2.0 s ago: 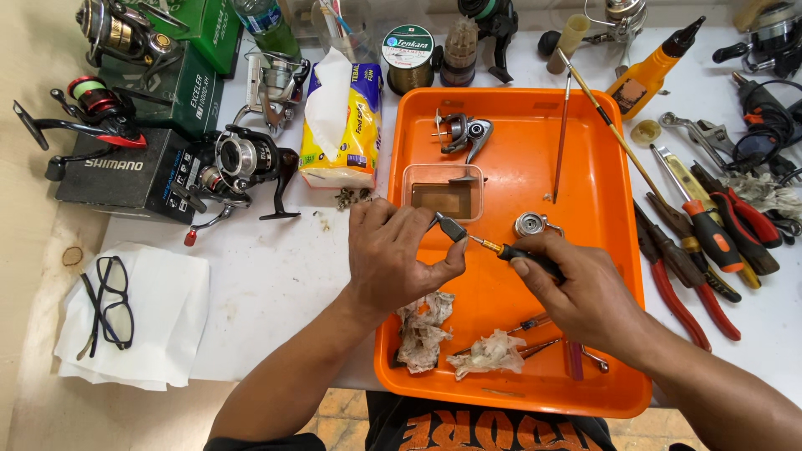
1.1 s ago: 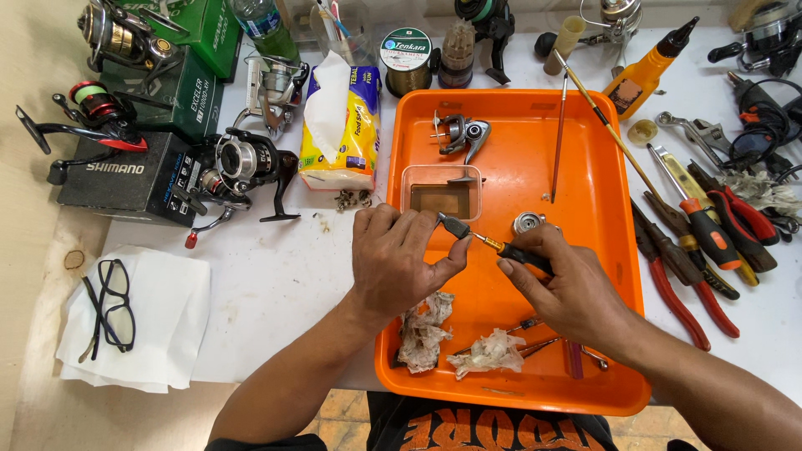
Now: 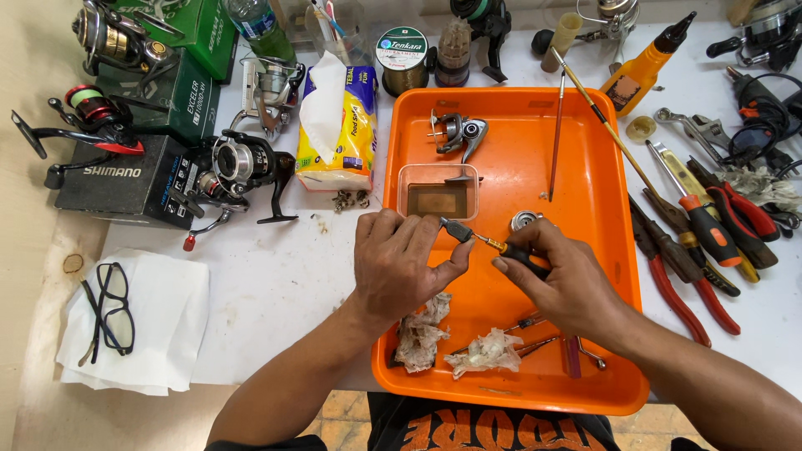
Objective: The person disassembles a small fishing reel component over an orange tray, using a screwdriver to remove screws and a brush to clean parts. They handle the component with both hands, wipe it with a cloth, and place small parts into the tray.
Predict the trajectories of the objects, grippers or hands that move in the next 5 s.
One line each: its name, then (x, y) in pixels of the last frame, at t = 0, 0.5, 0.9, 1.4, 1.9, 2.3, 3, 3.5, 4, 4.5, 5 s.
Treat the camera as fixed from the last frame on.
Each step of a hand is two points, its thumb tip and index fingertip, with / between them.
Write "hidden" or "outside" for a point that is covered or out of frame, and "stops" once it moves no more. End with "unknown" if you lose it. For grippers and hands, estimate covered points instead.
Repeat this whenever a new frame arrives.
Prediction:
reel crank handle with dark gray knob: (452, 228) (453, 229) (454, 229) (456, 230) (457, 232) (460, 236) (464, 238) (467, 239) (468, 241) (473, 246) (443, 222)
short black and orange screwdriver: (511, 253) (511, 251) (512, 253) (513, 255) (512, 255) (513, 258) (524, 257) (532, 254) (525, 262) (536, 265) (506, 278)
left hand: (467, 245)/(437, 229) (470, 247)/(437, 228) (473, 247)/(438, 229) (472, 247)/(439, 229) (473, 247)/(442, 229) (475, 250)/(446, 233) (481, 255)/(450, 235) (488, 259)/(455, 231) (486, 260)/(455, 233) (488, 263)/(458, 238) (467, 248)/(433, 218)
right hand: (502, 255)/(506, 243) (501, 257)/(506, 239) (499, 261)/(504, 239) (502, 260)/(508, 234) (502, 264)/(508, 239) (517, 243)/(499, 257) (507, 268)/(511, 238) (504, 261)/(502, 254) (510, 268)/(505, 254) (511, 273)/(506, 265) (494, 289)/(489, 273)

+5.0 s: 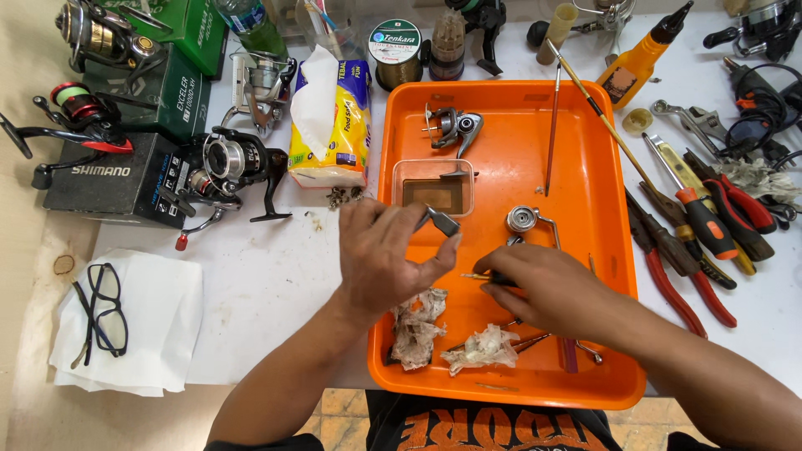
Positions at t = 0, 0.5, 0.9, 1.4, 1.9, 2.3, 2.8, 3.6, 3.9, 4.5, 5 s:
reel crank handle with dark gray knob: (437, 219) (431, 220) (430, 216) (443, 234) (434, 224) (431, 222) (432, 223) (441, 234) (450, 243) stops
short black and orange screwdriver: (499, 278) (484, 266) stops
long thin screwdriver with red handle: (569, 345) (569, 345) (569, 337) (564, 311) (536, 294) (531, 281) (526, 281) (513, 273) (530, 283) (531, 287) (526, 281)
left hand: (462, 246)/(427, 215) (453, 238)/(424, 212) (446, 232)/(431, 210) (465, 261)/(440, 225) (457, 248)/(437, 219) (451, 242)/(433, 220) (453, 240)/(429, 222) (462, 251)/(429, 229) (469, 262)/(437, 231) stops
right hand: (489, 286)/(484, 270) (550, 286)/(580, 285) (562, 335)/(582, 325) (571, 332)/(596, 328) (572, 289)/(564, 275) (563, 285)/(558, 265) (553, 284)/(555, 267) (546, 274)/(523, 258) (547, 282)/(529, 284) (534, 278)/(517, 289) (524, 278)/(497, 268)

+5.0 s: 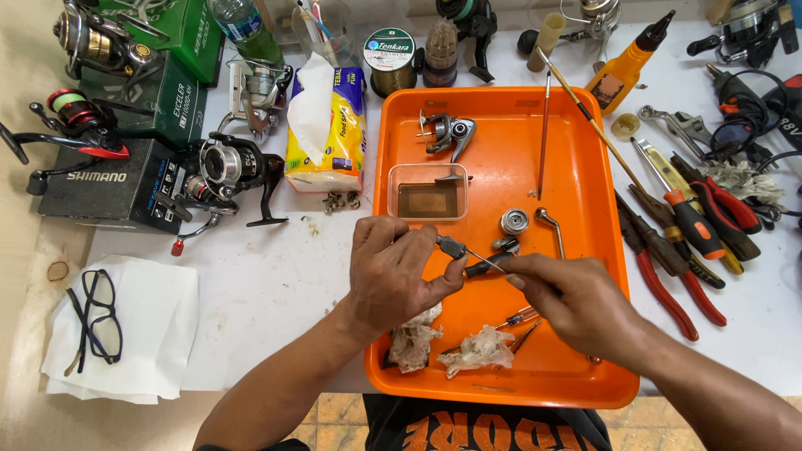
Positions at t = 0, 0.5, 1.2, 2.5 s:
reel crank handle with dark gray knob: (446, 244) (448, 235) (475, 250) (494, 277)
long thin screwdriver with red handle: (520, 279) (530, 295) hidden (559, 325)
left hand: (461, 259)/(437, 234) (467, 258)/(440, 226) (474, 261)/(471, 232) (455, 294)/(476, 234)
right hand: (518, 279)/(492, 269) (527, 299)/(519, 292) (482, 264)/(489, 239) (514, 268)/(505, 252)

